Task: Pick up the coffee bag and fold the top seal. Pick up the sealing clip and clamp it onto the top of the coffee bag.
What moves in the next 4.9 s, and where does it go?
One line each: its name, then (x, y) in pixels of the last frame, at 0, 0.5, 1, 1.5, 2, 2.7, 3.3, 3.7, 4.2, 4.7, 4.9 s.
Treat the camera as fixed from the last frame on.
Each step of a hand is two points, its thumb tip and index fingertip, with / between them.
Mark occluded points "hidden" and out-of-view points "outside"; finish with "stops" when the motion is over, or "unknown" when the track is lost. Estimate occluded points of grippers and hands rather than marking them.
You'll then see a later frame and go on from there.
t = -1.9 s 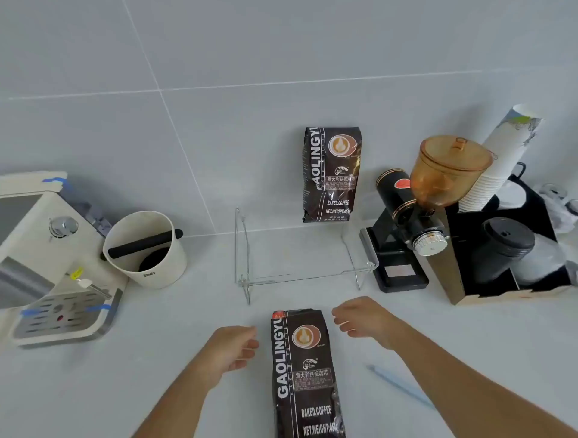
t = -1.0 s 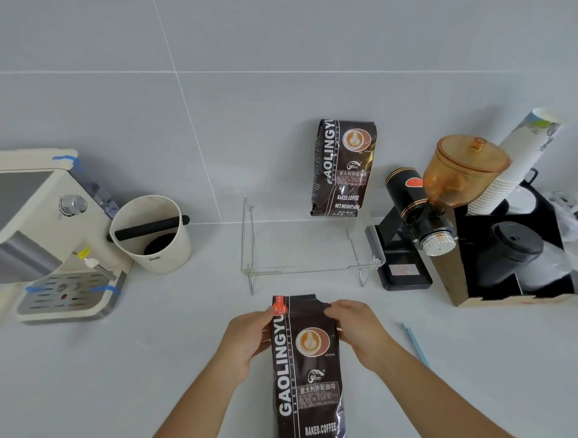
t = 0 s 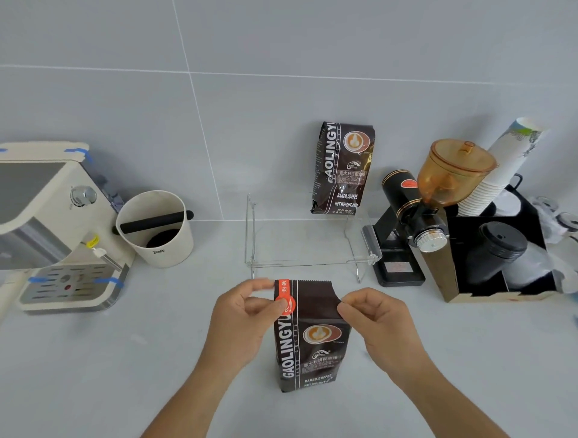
brown coffee bag: (312, 341) (309, 348) (311, 353) (311, 356) (313, 357) (315, 357) (316, 359) (312, 359) (310, 358) stops
light blue sealing clip: (410, 339) (410, 339) (410, 339) (410, 339) (410, 339) (410, 339) (410, 358) (398, 318) (314, 335) (303, 330) (305, 332)
left hand: (284, 302)/(282, 287) (285, 308)/(288, 293) (286, 313)/(295, 307) (293, 332)/(298, 314) (293, 334)/(300, 325) (288, 336)/(294, 335) (289, 338)/(289, 330) (275, 346)/(287, 337) (276, 337)/(286, 331) (276, 331)/(287, 327) (277, 330)/(287, 327)
right hand: (339, 308)/(339, 309) (321, 310)/(315, 301) (323, 310)/(320, 317) (313, 320)/(309, 317) (331, 329)/(321, 325) (431, 364)/(431, 366) (432, 374)/(433, 383) (423, 326)/(421, 327) (343, 312)/(341, 319) (345, 311)/(332, 319) (351, 332)/(330, 320)

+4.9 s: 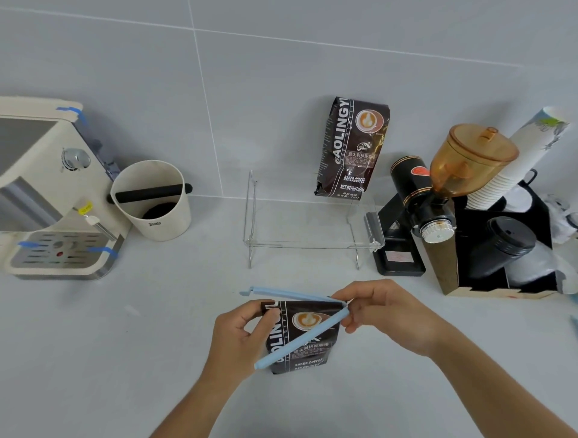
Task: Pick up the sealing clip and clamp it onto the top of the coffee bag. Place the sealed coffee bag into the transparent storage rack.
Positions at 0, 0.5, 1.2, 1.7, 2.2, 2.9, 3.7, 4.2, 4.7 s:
brown coffee bag: (304, 338) (303, 338) (301, 340) (299, 343) (299, 345) (300, 334) (301, 306) (310, 214) (309, 56)
light blue sealing clip: (302, 315) (298, 309) (292, 312) (289, 319) (293, 323) (294, 307) (300, 270) (310, 133) outside
left hand: (273, 311)/(284, 309) (270, 315)/(284, 305) (266, 334)/(256, 276) (260, 319)/(229, 314) (261, 316)/(233, 321) (275, 334)/(269, 308) (273, 322)/(276, 301) (272, 233)/(275, 207) (265, 88)/(265, 52)
right hand: (350, 319)/(328, 305) (340, 319)/(335, 307) (336, 313)/(328, 308) (335, 313)/(326, 312) (332, 318)/(327, 311) (325, 329)/(320, 320) (329, 313)/(320, 304) (341, 222)/(333, 208) (338, 86)/(336, 48)

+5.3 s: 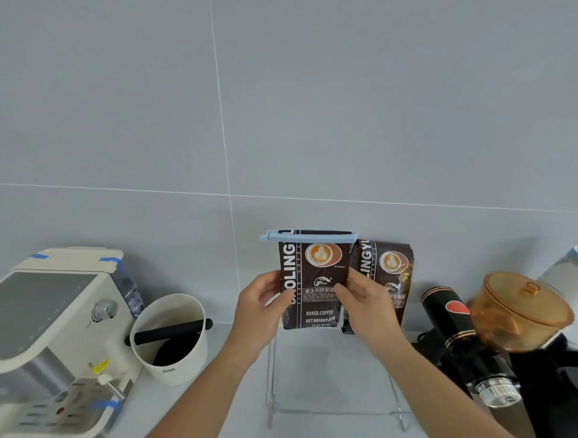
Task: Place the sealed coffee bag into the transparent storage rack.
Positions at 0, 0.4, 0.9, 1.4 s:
light blue sealing clip: (311, 238) (308, 254) (307, 241) (307, 237)
left hand: (291, 290)/(290, 273) (286, 302)/(288, 284) (289, 289)/(288, 274) (288, 284)/(288, 271)
right hand: (338, 288)/(328, 266) (332, 299)/(325, 280) (329, 288)/(322, 274) (328, 284)/(322, 271)

